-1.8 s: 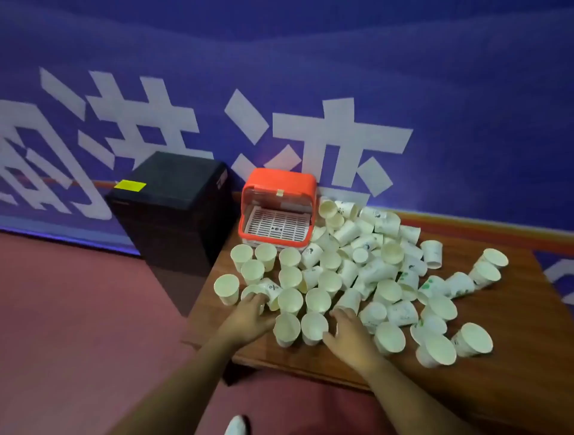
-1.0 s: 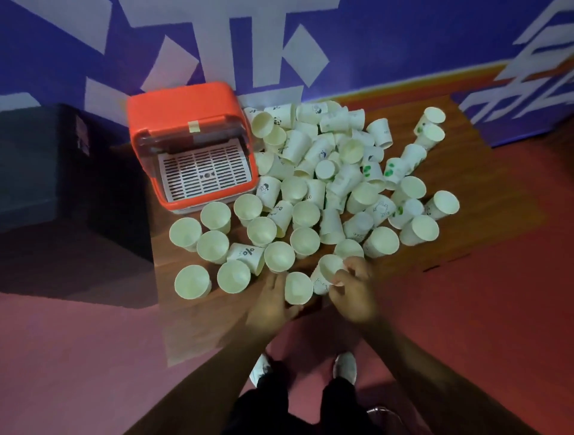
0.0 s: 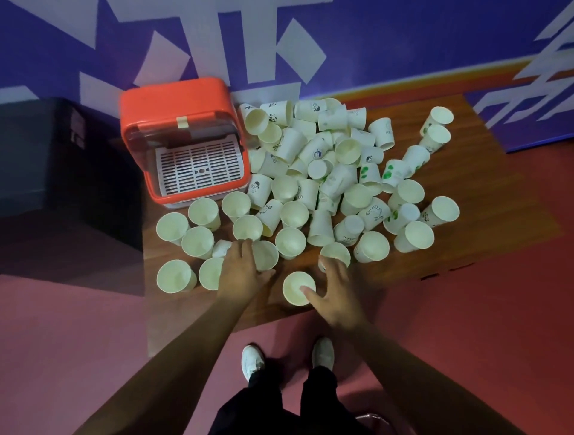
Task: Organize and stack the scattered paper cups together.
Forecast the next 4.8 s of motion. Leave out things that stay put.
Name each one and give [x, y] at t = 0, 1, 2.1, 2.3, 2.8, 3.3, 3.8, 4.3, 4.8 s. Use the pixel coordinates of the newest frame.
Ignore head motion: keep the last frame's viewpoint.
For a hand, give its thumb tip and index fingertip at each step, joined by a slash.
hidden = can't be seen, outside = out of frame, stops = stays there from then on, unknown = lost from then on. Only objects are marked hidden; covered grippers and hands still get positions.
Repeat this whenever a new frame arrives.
white paper cup: [335, 257] [315, 266] hidden hidden hidden hidden hidden hidden hidden
white paper cup: [264, 256] [260, 257] [314, 281] [315, 271] [315, 271] hidden hidden hidden hidden
white paper cup: [371, 248] [371, 248] [377, 245] [372, 245] [346, 249] [311, 270] [315, 274] hidden hidden
white paper cup: [290, 242] [290, 242] [290, 242] [290, 242] [294, 242] [281, 233] [299, 254] [321, 266] [314, 264]
left hand: [274, 274]/[250, 246] [272, 270]/[244, 233] [322, 301]/[311, 260] [333, 287]/[306, 245] [300, 263]/[282, 232] [287, 249]/[271, 221] [305, 275]/[295, 239] [323, 283]/[313, 246] [316, 280]/[305, 244]
right hand: [302, 288]/[319, 255] [320, 288]/[329, 284] [364, 265]/[375, 248] [364, 262]/[367, 257] [338, 272]/[345, 266] [305, 291]/[312, 251] [326, 296]/[334, 250] [349, 243]/[359, 217] [352, 232]/[364, 214]

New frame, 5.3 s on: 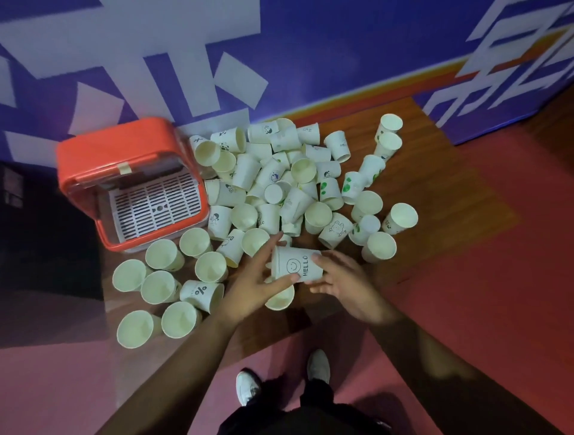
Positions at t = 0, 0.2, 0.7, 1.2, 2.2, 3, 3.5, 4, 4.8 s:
paper cup with HELLO smiley: [297, 265] [285, 268] [275, 297] [307, 278] hidden hidden hidden hidden hidden
white paper cup: [379, 247] [379, 247] [378, 247] [338, 250] [304, 279] [304, 279] hidden hidden hidden
white paper cup: [256, 242] [256, 242] [256, 242] [256, 242] [260, 242] [274, 231] [303, 274] hidden hidden
white paper cup: [317, 217] [317, 217] [317, 217] [317, 217] [317, 217] [319, 210] [337, 211] [312, 266] [307, 277]
left hand: [300, 278]/[283, 234] [291, 278]/[275, 240] [287, 315]/[287, 275] [317, 303]/[294, 260] [269, 261]/[251, 229] [285, 245]/[270, 213] [314, 295]/[303, 256] [270, 280]/[265, 265] [219, 289]/[216, 259]
right hand: [313, 256]/[310, 259] [327, 248]/[326, 251] [379, 270]/[378, 261] [342, 265]/[344, 265] [323, 251]/[328, 232] [323, 224]/[323, 222] [335, 224]/[339, 217] [304, 285]/[312, 245] [322, 242]/[336, 234]

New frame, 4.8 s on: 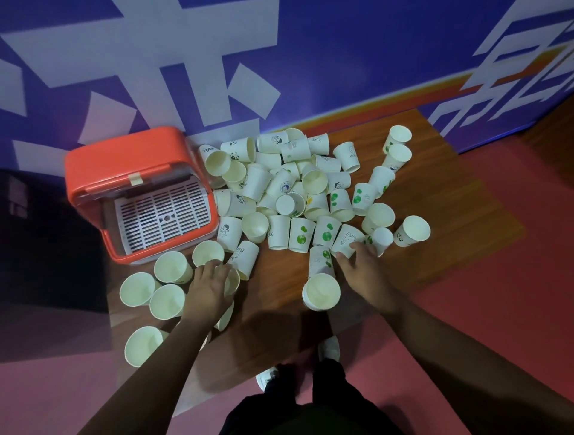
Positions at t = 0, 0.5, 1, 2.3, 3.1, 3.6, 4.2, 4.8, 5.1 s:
paper cup with black print: [228, 280] [247, 280] [319, 263] hidden hidden hidden hidden hidden hidden
paper cup with line drawing: [347, 240] [347, 241] [345, 232] [310, 268] [307, 266] [307, 266] hidden hidden hidden
paper cup with black print: [243, 258] [243, 258] [243, 258] [243, 258] [253, 251] [274, 237] [307, 261] hidden hidden
paper cup with green print: [321, 262] [321, 262] [321, 262] [321, 262] [324, 253] [348, 252] [347, 227] [307, 262] [308, 266]
left hand: [230, 304]/[227, 273] [243, 299]/[241, 287] [326, 281]/[311, 232] [297, 283]/[295, 259] [263, 265]/[243, 251] [275, 243]/[258, 232] [323, 276]/[310, 243] [261, 234]/[247, 220] [270, 238]/[250, 208]
right hand: [338, 256]/[351, 247] [348, 254]/[358, 249] [346, 238]/[353, 213] [312, 286]/[307, 245] [321, 268]/[309, 242] [343, 273]/[350, 247] [339, 242]/[351, 211] [306, 279]/[306, 240] [305, 286]/[308, 244]

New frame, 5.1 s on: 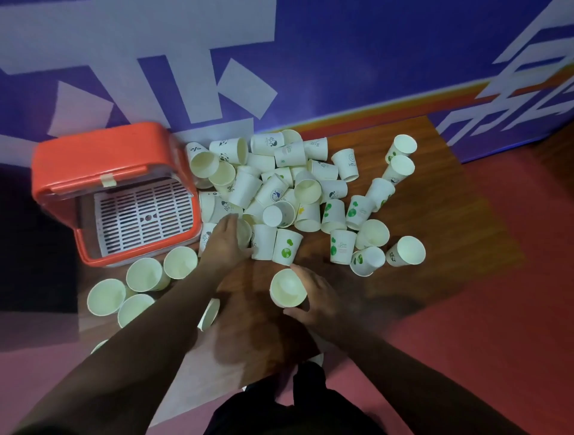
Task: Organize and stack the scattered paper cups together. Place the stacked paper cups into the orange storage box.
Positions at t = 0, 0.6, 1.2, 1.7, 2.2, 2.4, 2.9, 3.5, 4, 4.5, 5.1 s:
white paper cup (base of a nested stack): hidden hidden hidden hidden hidden hidden [283, 290] [118, 229] [99, 215] [99, 205] [97, 203]
white paper cup: [242, 232] [238, 228] [293, 288] [297, 298] hidden hidden hidden hidden hidden hidden hidden
paper cup with green leaf print: [368, 261] [364, 257] [357, 268] [310, 265] [287, 290] [292, 291] hidden hidden hidden hidden hidden
left hand: [254, 251]/[235, 216] [247, 237]/[228, 207] [298, 303]/[297, 268] [302, 289]/[279, 238] [299, 298]/[290, 262] [305, 311]/[302, 267] [282, 292]/[272, 270] [110, 245]/[101, 219] [90, 216]/[89, 202] [82, 207]/[82, 198] [89, 204]/[95, 198]
right hand: [283, 311]/[292, 264] [355, 264]/[371, 243] [361, 275]/[368, 257] [329, 266]/[324, 255] [322, 270]/[314, 265] [313, 289]/[306, 274] [296, 278]/[288, 269] [142, 241]/[128, 219] [122, 226]/[114, 209] [112, 218]/[115, 200] [108, 211]/[108, 201]

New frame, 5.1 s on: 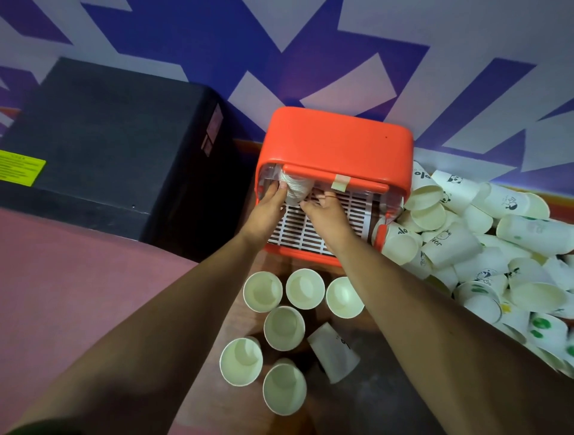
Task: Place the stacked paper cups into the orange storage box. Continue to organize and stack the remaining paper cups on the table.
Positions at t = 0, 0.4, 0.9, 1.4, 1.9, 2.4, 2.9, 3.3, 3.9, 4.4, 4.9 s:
white paper cup: [345, 297] [345, 297] [340, 296] [318, 288] [313, 302] [313, 302] hidden hidden hidden hidden hidden
white paper cup: [284, 328] [284, 328] [284, 328] [284, 328] [284, 328] [293, 336] [322, 297] [313, 310] hidden hidden hidden
white paper cup: [263, 291] [263, 291] [269, 292] [271, 289] [268, 296] [266, 300] [270, 302] [267, 284] [314, 321] [310, 327] hidden
white paper cup: [284, 387] [284, 387] [284, 387] [284, 387] [284, 387] [284, 387] [284, 387] [284, 387] [284, 387] [293, 393] [321, 330]
white paper cup: [241, 361] [241, 361] [241, 361] [241, 361] [241, 361] [241, 361] [241, 361] [241, 361] [241, 361] [246, 359] [250, 330]
left hand: [290, 187]/[291, 178] [300, 259]/[302, 250] [285, 316]/[282, 266] [274, 311]/[280, 266] [248, 307]/[273, 273] [267, 328]/[273, 275] [275, 328]/[275, 278] [277, 304]/[265, 259] [314, 346]/[314, 282] [253, 409]/[264, 329] [250, 362]/[242, 318]
right hand: [301, 201]/[305, 189] [339, 266]/[339, 248] [332, 314]/[342, 273] [307, 306]/[325, 259] [308, 335]/[289, 314] [309, 349]/[310, 342] [325, 320]/[333, 325] [312, 341]/[309, 311] [293, 410]/[308, 351] [286, 425]/[292, 365] [305, 357]/[333, 309]

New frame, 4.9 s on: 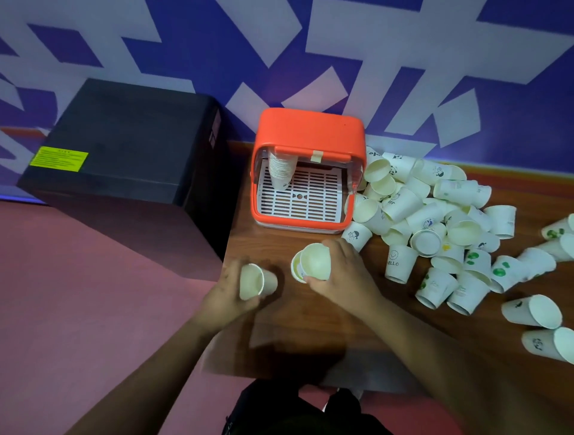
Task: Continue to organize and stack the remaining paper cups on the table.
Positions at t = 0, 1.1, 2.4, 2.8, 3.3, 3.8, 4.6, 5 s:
white paper cup: [257, 282] [314, 272] hidden hidden hidden hidden hidden hidden
paper cup with percent sign: hidden [350, 283] [386, 278] [386, 278] [386, 278] hidden hidden hidden
paper cup with cartoon face: [356, 236] [356, 236] [358, 238] [367, 242] [389, 240] [401, 272] hidden hidden
paper cup with green circles: [426, 242] [426, 242] [426, 242] [426, 242] [445, 230] [463, 260] [408, 275] [389, 289]
left hand: [262, 297]/[252, 265] [322, 292]/[314, 258] [362, 248]/[343, 233] [371, 249]/[358, 227] [387, 252]/[382, 210] [396, 293]/[390, 268] [428, 287]/[412, 255] [405, 310]/[406, 269]
right hand: [305, 279]/[321, 244] [339, 298]/[360, 278] [421, 262]/[433, 255] [432, 262]/[434, 250] [450, 240]/[454, 241] [490, 259]/[506, 251] [451, 284]/[458, 286] [439, 284]/[460, 271]

